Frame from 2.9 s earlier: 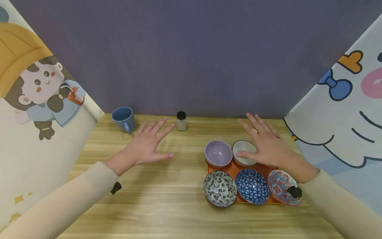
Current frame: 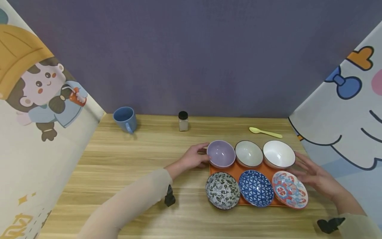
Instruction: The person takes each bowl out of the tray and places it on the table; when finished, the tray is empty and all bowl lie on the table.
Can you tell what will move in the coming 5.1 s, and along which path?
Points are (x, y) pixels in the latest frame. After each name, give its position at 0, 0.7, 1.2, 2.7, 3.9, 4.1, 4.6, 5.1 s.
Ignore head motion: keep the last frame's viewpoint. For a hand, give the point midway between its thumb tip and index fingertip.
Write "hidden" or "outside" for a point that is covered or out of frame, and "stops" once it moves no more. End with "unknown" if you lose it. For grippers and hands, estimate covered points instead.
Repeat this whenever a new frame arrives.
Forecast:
purple bowl: (221, 155) (220, 155) (221, 155) (196, 147) (130, 151) (120, 152) (108, 153) (105, 153)
pale gray bowl with dark rim: (249, 154) (249, 154) (249, 154) (238, 156) (234, 155) (233, 155) (232, 155) (229, 155)
white bowl with dark rim: (279, 155) (279, 155) (279, 155) (267, 157) (263, 157) stops
left hand: (212, 151) (213, 150) (212, 150) (186, 144) (118, 149) (108, 151) (94, 155) (91, 156)
right hand: (298, 164) (298, 165) (297, 163) (283, 160) (279, 162) (278, 161) (277, 162) (279, 159)

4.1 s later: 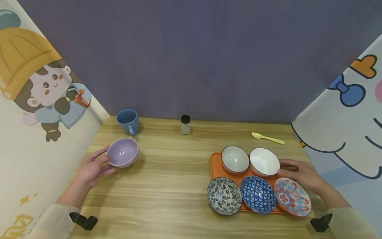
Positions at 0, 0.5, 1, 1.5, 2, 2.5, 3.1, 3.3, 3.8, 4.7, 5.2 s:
purple bowl: (122, 153) (110, 154) (107, 154) stops
left hand: (110, 152) (96, 157) (93, 158) (93, 159) (93, 160) (101, 154) (166, 141) (184, 142) (211, 147) (224, 154) (225, 154)

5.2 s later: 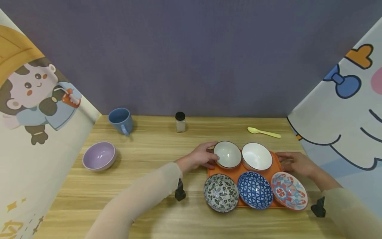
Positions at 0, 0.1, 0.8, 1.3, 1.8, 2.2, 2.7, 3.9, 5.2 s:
pale gray bowl with dark rim: (227, 155) (227, 155) (228, 156) (227, 151) (204, 141) (174, 136) (148, 140) (142, 153) (140, 153)
left hand: (221, 151) (221, 151) (221, 151) (219, 145) (195, 137) (162, 133) (135, 142) (128, 156) (128, 158)

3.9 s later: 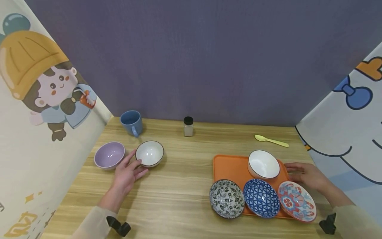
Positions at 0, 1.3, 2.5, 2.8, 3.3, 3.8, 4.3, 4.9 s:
left hand: (137, 156) (137, 158) (188, 139) (205, 143) (222, 152) (230, 152) (241, 153) (247, 156)

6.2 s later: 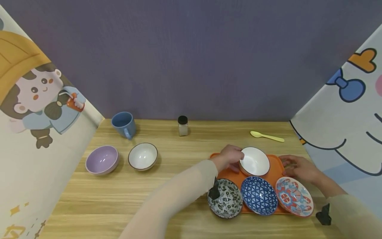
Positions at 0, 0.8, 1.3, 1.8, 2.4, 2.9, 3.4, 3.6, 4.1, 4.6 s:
white bowl with dark rim: (254, 162) (252, 162) (252, 156) (237, 144) (205, 143) (191, 152) (187, 155) stops
left hand: (246, 156) (244, 155) (243, 148) (226, 138) (194, 139) (180, 151) (176, 155) (175, 156) stops

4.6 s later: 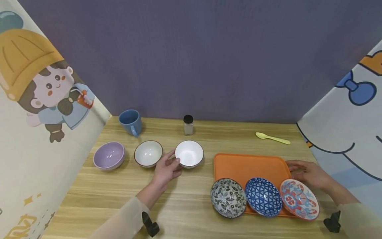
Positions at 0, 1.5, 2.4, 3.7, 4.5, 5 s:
black-and-white floral bowl: (229, 198) (229, 198) (229, 198) (229, 196) (227, 197) (215, 188)
left hand: (178, 156) (186, 176) (213, 186) (218, 193) (216, 192) (204, 181)

